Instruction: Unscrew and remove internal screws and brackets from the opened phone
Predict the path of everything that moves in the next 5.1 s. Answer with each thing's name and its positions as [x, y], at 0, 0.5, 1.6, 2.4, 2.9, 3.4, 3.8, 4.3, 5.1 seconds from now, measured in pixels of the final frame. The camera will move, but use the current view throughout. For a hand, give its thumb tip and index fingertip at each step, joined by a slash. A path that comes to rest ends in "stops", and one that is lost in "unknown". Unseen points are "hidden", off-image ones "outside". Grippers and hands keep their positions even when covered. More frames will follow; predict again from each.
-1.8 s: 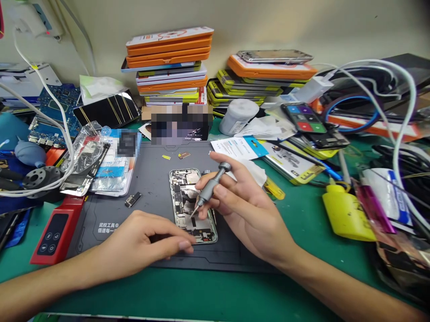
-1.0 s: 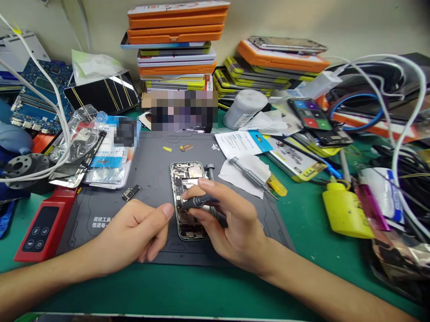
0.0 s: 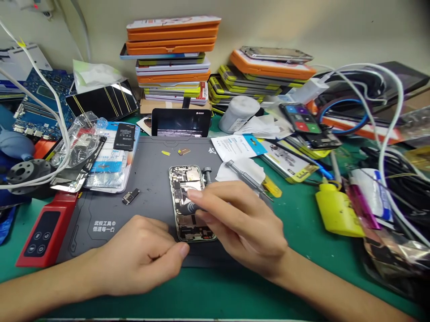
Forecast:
grey precision screwdriver: [191, 205] [192, 201] [234, 156] [253, 159] hidden hidden hidden hidden hidden
grey precision screwdriver: [246, 178] [246, 178] [246, 178] [246, 178] [252, 170] [219, 191] [216, 199] [226, 197] [231, 183]
left hand: [186, 247]/[154, 282] [185, 246]/[155, 281] [184, 231]/[155, 275] [185, 257]/[164, 270] [179, 240]/[158, 260] [183, 241]/[159, 261] [185, 249]/[164, 264] [142, 183]/[125, 187] [156, 198]/[156, 191]
right hand: [208, 209]/[190, 190] [209, 206]/[187, 189] [230, 161]/[220, 148] [247, 156]/[242, 160] [232, 165]/[225, 156] [235, 163]/[230, 153] [222, 187]/[213, 175] [226, 187]/[211, 169] [228, 179]/[219, 172]

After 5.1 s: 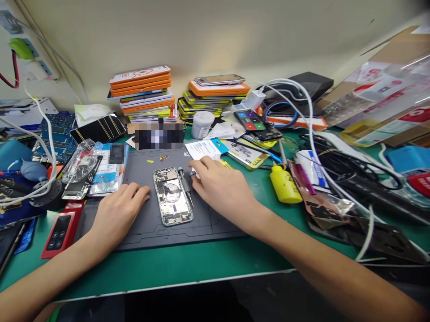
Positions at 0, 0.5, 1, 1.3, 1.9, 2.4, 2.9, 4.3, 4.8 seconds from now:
small black phone component: hidden [144, 193] [145, 200] [147, 206] [147, 207] [147, 207] [148, 206] [186, 213] [182, 214]
left hand: [146, 196]/[146, 192] [143, 196]/[152, 181] [146, 197]/[147, 199] [151, 201]/[150, 205] [142, 191]/[141, 193] [138, 190]/[141, 188] [155, 212]/[148, 203] [179, 223]/[187, 218] [178, 221]/[187, 215]
right hand: [198, 175]/[193, 172] [189, 172]/[191, 171] [184, 179]/[189, 179] [184, 180]/[188, 178] [185, 180]/[190, 180] [186, 180]/[191, 180] [189, 177]/[192, 182] stops

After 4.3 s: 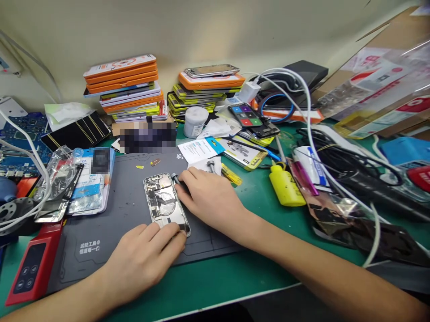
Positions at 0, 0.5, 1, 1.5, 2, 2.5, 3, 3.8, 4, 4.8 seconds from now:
grey precision screwdriver: hidden hidden hidden hidden [185, 189] [148, 206] [154, 212] [163, 212] [163, 210] [165, 204]
small black phone component: [182, 229] [177, 230] [181, 229] [180, 229] [179, 230] [176, 234] [175, 235] hidden hidden hidden
left hand: [175, 243]/[183, 236] [173, 239]/[183, 231] [174, 241]/[182, 233] [171, 241]/[181, 235] [184, 253]/[183, 236] [183, 255]/[183, 235] [182, 253]/[182, 236] [183, 250]/[172, 256] [180, 247]/[172, 257] [174, 243]/[170, 257]
right hand: [179, 183]/[184, 187] [180, 183]/[185, 188] [180, 184]/[185, 186] [180, 184]/[185, 187] [186, 185]/[188, 189] [172, 198]/[169, 194] [176, 199]/[168, 183] [170, 207]/[168, 179] [170, 206]/[168, 181] [173, 203]/[173, 180]

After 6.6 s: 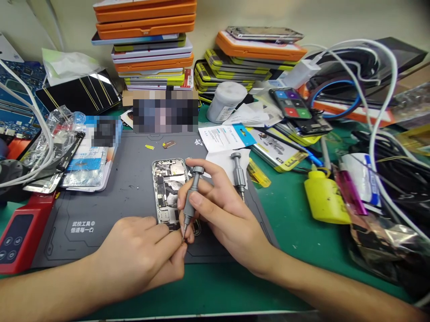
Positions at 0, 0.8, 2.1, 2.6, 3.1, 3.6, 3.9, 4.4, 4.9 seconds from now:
grey precision screwdriver: [191, 198] [193, 197] [237, 188] [209, 206] [202, 213] [195, 220] [194, 215] [209, 205] [208, 210]
left hand: [177, 239]/[170, 253] [182, 241]/[173, 252] [189, 247]/[193, 229] [181, 241]/[188, 230] [179, 243]/[185, 236] [184, 242]/[189, 235] [181, 242]/[186, 235] [196, 249]/[191, 236] [186, 240]/[183, 243]
right hand: [190, 190]/[187, 165] [191, 190]/[186, 164] [222, 197]/[243, 165] [202, 218]/[198, 191] [200, 220]/[184, 202] [215, 233]/[185, 217] [198, 223]/[181, 204] [218, 205]/[210, 170] [216, 215]/[209, 180]

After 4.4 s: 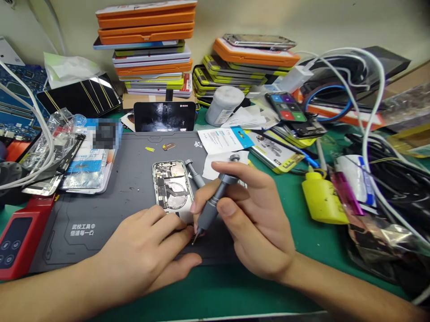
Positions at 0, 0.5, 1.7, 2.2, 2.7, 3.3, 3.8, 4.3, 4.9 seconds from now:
grey precision screwdriver: [212, 206] [211, 210] [211, 210] [212, 210] [211, 211] [213, 209] [217, 196] [215, 202] [214, 209]
left hand: [198, 251]/[193, 238] [188, 242]/[185, 245] [190, 242]/[183, 246] [189, 243]/[185, 245] [188, 242]/[183, 245] [190, 244]/[186, 245] [191, 245]/[193, 233] [184, 247]/[191, 232] [185, 242]/[192, 233]
right hand: [220, 206]/[213, 171] [219, 215]/[212, 181] [219, 216]/[210, 181] [219, 219]/[212, 180] [216, 218]/[209, 184] [219, 218]/[211, 182] [225, 195]/[221, 163] unknown

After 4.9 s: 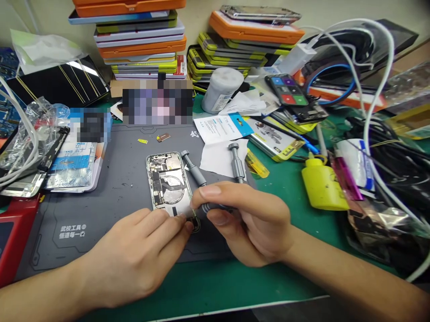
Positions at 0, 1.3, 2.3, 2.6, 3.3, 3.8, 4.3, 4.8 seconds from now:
grey precision screwdriver: [212, 205] [213, 211] [207, 215] [207, 213] [205, 214] [193, 187] [145, 199] [192, 177]
left hand: [181, 241]/[189, 229] [183, 242]/[189, 227] [182, 238]/[190, 229] [183, 237]/[191, 228] [186, 247]/[192, 225] [185, 253]/[190, 228] [183, 253]/[181, 240] [183, 250]/[192, 229]
right hand: [210, 215]/[194, 195] [207, 210]/[190, 208] [217, 212]/[192, 215] [215, 209]/[197, 210] [207, 208]/[189, 204] [192, 198]/[190, 174] [170, 220]/[154, 218] [198, 174]/[196, 146]

